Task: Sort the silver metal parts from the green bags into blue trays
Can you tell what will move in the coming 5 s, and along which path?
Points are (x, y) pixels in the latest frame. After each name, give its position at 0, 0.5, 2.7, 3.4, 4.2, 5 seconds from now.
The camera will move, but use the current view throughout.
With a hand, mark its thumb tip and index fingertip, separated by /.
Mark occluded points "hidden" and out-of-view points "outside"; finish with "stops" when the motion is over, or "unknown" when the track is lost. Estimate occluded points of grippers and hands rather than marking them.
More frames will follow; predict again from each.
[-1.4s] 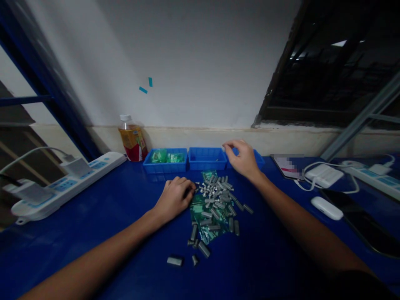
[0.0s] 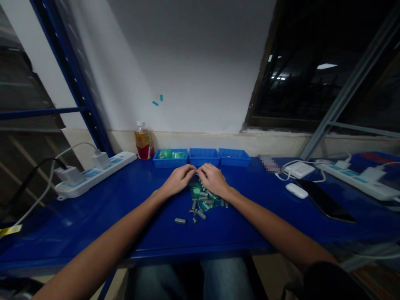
left hand: (196, 171)/(198, 172) (197, 172)/(197, 176) (196, 170)/(200, 169) (201, 172)/(202, 171) (199, 179)/(202, 177) (200, 172)/(198, 169)

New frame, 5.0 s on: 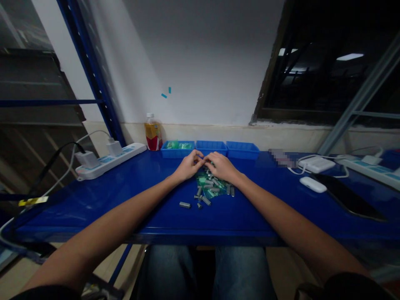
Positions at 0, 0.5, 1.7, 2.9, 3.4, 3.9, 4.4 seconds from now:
left hand: (205, 161)/(203, 158) (206, 162)/(206, 160) (206, 173)/(208, 171) (203, 169)/(204, 169) (205, 159)/(202, 159) (209, 172)/(209, 172) (206, 159)/(207, 160)
right hand: (206, 165)/(204, 163) (207, 158)/(207, 163) (236, 147)/(238, 149) (235, 146)/(237, 149) (207, 163)/(206, 161) (238, 145)/(239, 148) (214, 157)/(213, 154)

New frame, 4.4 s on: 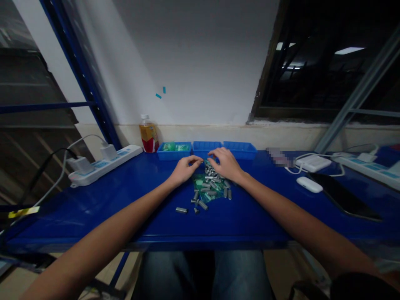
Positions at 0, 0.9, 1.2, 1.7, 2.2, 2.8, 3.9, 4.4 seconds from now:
small silver metal part: hidden (208, 163) (229, 146) (230, 146) hidden hidden hidden hidden
left hand: (202, 162)/(203, 162) (207, 163)/(205, 165) (202, 169)/(207, 165) (203, 170)/(206, 168) (206, 163)/(208, 163) (208, 160)/(209, 162) (211, 159)/(212, 160) (209, 158)/(207, 165)
right hand: (210, 159)/(209, 157) (209, 164)/(208, 165) (228, 147)/(229, 149) (231, 148)/(231, 148) (214, 160)/(212, 159) (224, 150)/(225, 155) (215, 158)/(213, 161) (213, 161)/(211, 159)

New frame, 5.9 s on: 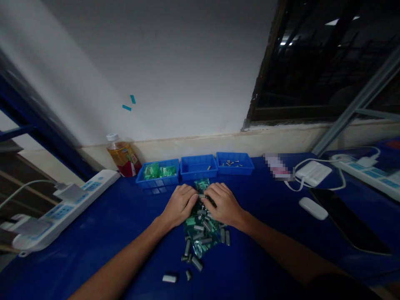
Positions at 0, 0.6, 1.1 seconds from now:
small silver metal part: (201, 197) (202, 199) (211, 184)
right hand: (204, 198)/(205, 199) (203, 199)/(203, 198) (214, 183)/(214, 187)

